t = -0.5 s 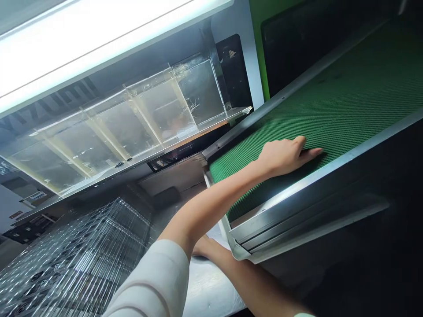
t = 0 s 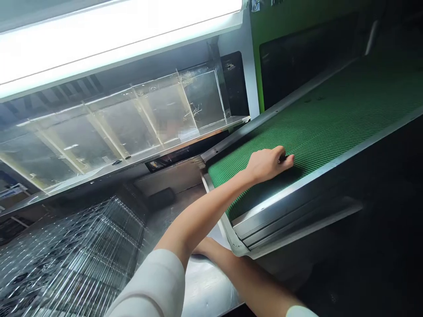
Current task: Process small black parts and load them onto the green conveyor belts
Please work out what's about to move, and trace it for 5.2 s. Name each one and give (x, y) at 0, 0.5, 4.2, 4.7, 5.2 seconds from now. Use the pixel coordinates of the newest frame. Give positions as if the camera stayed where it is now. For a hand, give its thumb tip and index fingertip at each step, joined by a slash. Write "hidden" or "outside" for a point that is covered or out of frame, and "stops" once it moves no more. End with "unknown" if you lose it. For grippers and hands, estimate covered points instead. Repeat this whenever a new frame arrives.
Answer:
left hand: (294, 156)/(282, 162) (180, 186)/(183, 197) outside outside unknown

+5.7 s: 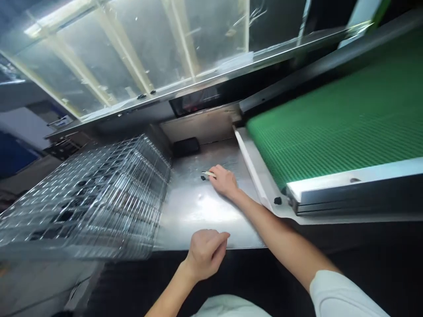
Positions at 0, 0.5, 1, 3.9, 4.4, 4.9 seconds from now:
slim trimming knife: (210, 174) (218, 167) (215, 173) (221, 173) stops
left hand: (222, 241)/(230, 238) (210, 228)/(216, 227) (208, 228)/(214, 228) (213, 224)/(214, 226) (209, 219)/(213, 220) (225, 162)/(225, 164)
right hand: (211, 176)/(209, 175) (219, 171)/(217, 168) (218, 183)/(218, 179) unknown

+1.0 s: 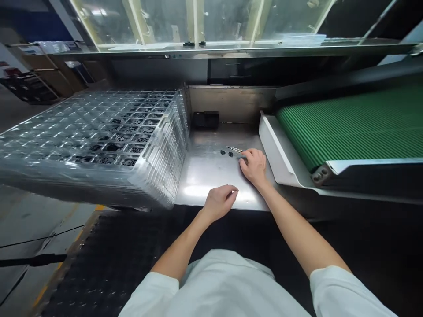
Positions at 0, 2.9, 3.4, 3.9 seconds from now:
left hand: (235, 194)/(238, 194) (239, 191)/(241, 192) (240, 185)/(243, 187) (280, 135)/(275, 138)

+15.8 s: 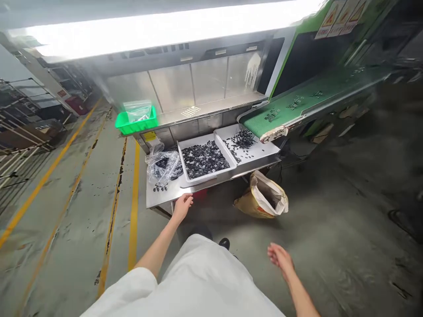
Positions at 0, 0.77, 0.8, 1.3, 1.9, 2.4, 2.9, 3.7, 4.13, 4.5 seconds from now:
bunch of black plastic parts on sprues: (243, 139) (243, 139) (243, 139) (246, 142) (244, 139) (239, 132) (220, 134) (212, 122) (212, 128) (208, 152)
left hand: (194, 198)/(193, 197) (234, 139)/(232, 138) (235, 140)/(233, 138) (239, 139)/(240, 144) (237, 137)/(237, 141) (225, 134)/(226, 138) (207, 142)/(211, 143) (199, 137)/(206, 139) (200, 140)/(206, 143) (202, 159)/(202, 160)
right hand: (270, 244)/(272, 246) (260, 155)/(257, 157) (260, 155)/(257, 157) (254, 151)/(250, 153) (248, 147)/(246, 151) (243, 139)/(242, 142) (225, 140)/(225, 144) (222, 130)/(220, 134) (220, 137)/(219, 139) (212, 161)/(212, 157)

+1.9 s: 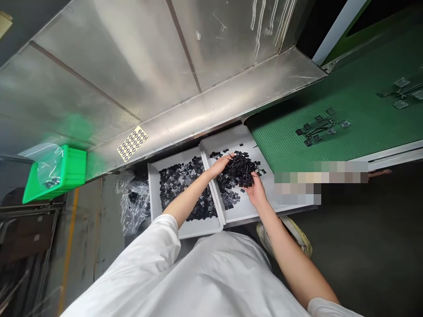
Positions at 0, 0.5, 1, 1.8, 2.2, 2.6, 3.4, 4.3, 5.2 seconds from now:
bunch of black plastic parts on sprues: (239, 171) (217, 182) (173, 199) (132, 208) (147, 202) (176, 197) hidden hidden hidden
left hand: (233, 155)/(236, 155) (204, 165)/(210, 163) (170, 185)/(182, 179) (150, 190)/(166, 184) (155, 189)/(171, 183) (179, 192)/(182, 186) (192, 202)/(191, 188) (184, 196)/(184, 188) (184, 188)/(184, 179)
right hand: (251, 173)/(251, 172) (234, 180)/(235, 176) (196, 189)/(200, 186) (172, 201)/(178, 192) (178, 199)/(184, 188) (190, 198)/(193, 186) (197, 199)/(194, 192) (196, 191)/(196, 181) (199, 200)/(194, 188)

